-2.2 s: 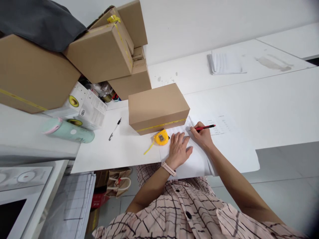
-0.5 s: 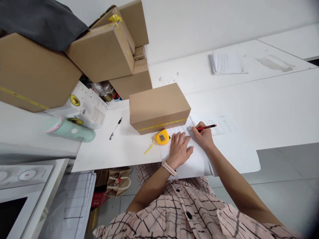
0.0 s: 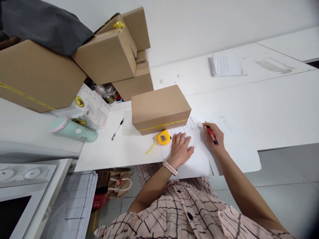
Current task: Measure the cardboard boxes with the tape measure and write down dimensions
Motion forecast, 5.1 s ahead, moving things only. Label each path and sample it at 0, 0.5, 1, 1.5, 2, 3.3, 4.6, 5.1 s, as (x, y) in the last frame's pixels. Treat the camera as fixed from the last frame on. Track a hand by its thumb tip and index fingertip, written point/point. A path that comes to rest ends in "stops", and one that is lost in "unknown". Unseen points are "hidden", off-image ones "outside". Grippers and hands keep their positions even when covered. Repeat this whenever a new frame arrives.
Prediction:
yellow tape measure: (163, 138) (165, 138) (170, 142) (137, 120) (122, 107) (119, 111) (168, 132) (163, 135)
red and black pen: (212, 135) (214, 145) stops
left hand: (193, 147)/(191, 138) (168, 141)/(163, 133) (170, 145)/(167, 138) (134, 122)/(130, 115) (116, 104)/(115, 106) (115, 110)/(113, 112) (166, 123)/(172, 125) (161, 132)/(162, 127)
right hand: (204, 128)/(202, 124) (218, 130)/(212, 121) (185, 132)/(177, 133) (195, 97)/(196, 98) (177, 92)/(181, 95) (179, 91)/(183, 96) (159, 84)/(157, 90) unknown

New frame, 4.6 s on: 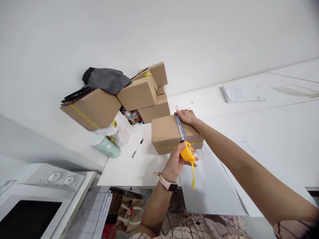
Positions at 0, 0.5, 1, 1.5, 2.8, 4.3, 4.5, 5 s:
yellow tape measure: (187, 152) (182, 154) (153, 149) (164, 143) (201, 174) (194, 193) (197, 198) (193, 177)
small cardboard box with yellow tape: (175, 133) (175, 133) (179, 132) (183, 126) (181, 129) stops
left hand: (185, 143)/(190, 146) (181, 150)/(181, 147) (154, 145)/(152, 143) (170, 141)/(164, 135) (209, 177)/(201, 167) (204, 208)/(195, 182) (205, 213)/(197, 181) (198, 186)/(190, 162)

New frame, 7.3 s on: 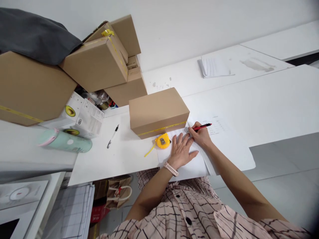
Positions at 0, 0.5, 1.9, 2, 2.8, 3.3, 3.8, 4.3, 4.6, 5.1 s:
yellow tape measure: (162, 141) (162, 141) (162, 141) (162, 141) (162, 141) (162, 141) (164, 139) (172, 144) (170, 148) (111, 117)
red and black pen: (201, 127) (201, 127) (203, 127) (202, 127) (203, 127) (213, 133) (208, 141) stops
left hand: (198, 151)/(194, 138) (198, 151)/(194, 138) (198, 151)/(193, 138) (198, 151)/(193, 138) (198, 151)/(194, 138) (198, 151)/(194, 138) (172, 146)/(170, 140) (172, 147)/(168, 137) (172, 152)/(166, 139) (106, 115)/(104, 114)
right hand: (188, 127)/(193, 131) (188, 127)/(194, 131) (190, 127)/(194, 131) (190, 127)/(195, 131) (191, 127)/(195, 131) (206, 127)/(203, 123) (213, 129)/(206, 122) (195, 134)/(189, 136) (183, 138)/(180, 147) (193, 86)/(195, 93)

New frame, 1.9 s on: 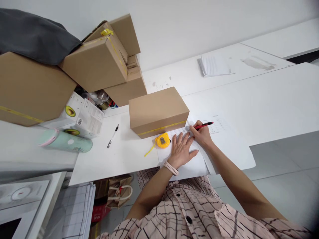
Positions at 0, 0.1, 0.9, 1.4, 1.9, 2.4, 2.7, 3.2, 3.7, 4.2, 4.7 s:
yellow tape measure: (162, 141) (162, 141) (162, 141) (162, 141) (164, 139) (172, 143) (170, 148) (111, 117) (117, 114) (119, 113) (119, 114)
red and black pen: (202, 125) (201, 125) (203, 125) (213, 132) (208, 139) stops
left hand: (198, 150)/(193, 137) (198, 150)/(193, 137) (198, 150)/(194, 137) (198, 150)/(194, 137) (172, 145)/(170, 139) (172, 146)/(168, 136) (172, 151)/(166, 139) (106, 115)/(104, 114) (111, 112)/(110, 114) (113, 111)/(115, 113) (113, 111)/(114, 113)
right hand: (190, 127)/(194, 130) (190, 126)/(195, 130) (190, 127)/(195, 130) (206, 126)/(203, 122) (213, 128)/(206, 121) (195, 133)/(188, 135) (183, 137)/(180, 146) (193, 85)/(195, 92) (174, 96)/(180, 101) (174, 96)/(178, 102) (173, 95)/(177, 99)

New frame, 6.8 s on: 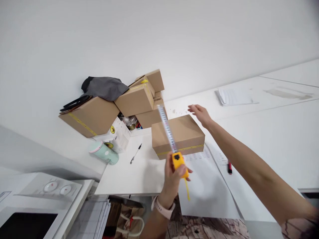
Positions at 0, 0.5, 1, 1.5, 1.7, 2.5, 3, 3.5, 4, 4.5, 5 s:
yellow tape measure: (179, 163) (155, 157) (151, 147) (192, 164) (193, 165) (198, 167) (200, 166) (198, 167) (185, 185) (196, 205) (207, 204)
small cardboard box with yellow tape: (178, 137) (177, 136) (176, 132) (175, 128) (175, 128) (175, 129) (175, 129) (174, 130) (177, 139) (178, 132) (178, 132)
left hand: (184, 161)/(177, 153) (157, 154)/(153, 150) (157, 146)/(152, 140) (199, 167)/(192, 156) (200, 168)/(194, 158) (206, 169)/(198, 161) (208, 170)/(198, 159) (208, 171)/(198, 161) (196, 194)/(184, 175) (204, 219)/(193, 187) (216, 223)/(197, 182)
right hand: (190, 107)/(188, 110) (200, 128)/(198, 122) (191, 114)/(189, 116) (189, 111)/(184, 112) (189, 111)/(184, 112) (182, 111)/(184, 115) (183, 110)/(184, 115) (183, 110)/(184, 116) (189, 130)/(188, 126) (216, 133)/(203, 128) (214, 187)/(214, 194)

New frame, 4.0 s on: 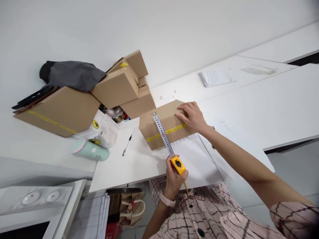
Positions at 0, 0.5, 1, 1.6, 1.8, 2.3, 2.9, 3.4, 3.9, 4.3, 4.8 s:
yellow tape measure: (178, 166) (189, 180) (197, 177) (154, 153) (155, 153) (155, 152) (156, 153) (156, 152) (155, 146) stops
red and black pen: (213, 138) (213, 138) (213, 138) (214, 134) (216, 134) (223, 130) (222, 124) (233, 127) (218, 126) (214, 128) (215, 127)
small cardboard box with yellow tape: (166, 125) (166, 118) stops
left hand: (188, 171)/(176, 157) (196, 190)/(185, 166) (206, 190)/(188, 160) (159, 154)/(151, 147) (160, 154)/(152, 146) (159, 154)/(152, 146) (160, 153)/(152, 146) (159, 152)/(151, 145) (160, 147)/(152, 139) (188, 174)/(184, 152) (215, 164)/(211, 143)
right hand: (176, 114)/(175, 110) (202, 112)/(190, 109) (203, 161)/(203, 168) (209, 133)/(213, 128) (215, 134)/(214, 129) (221, 132)/(217, 129) (222, 129)/(221, 125) (225, 125)/(224, 125) (213, 130)/(215, 127) stops

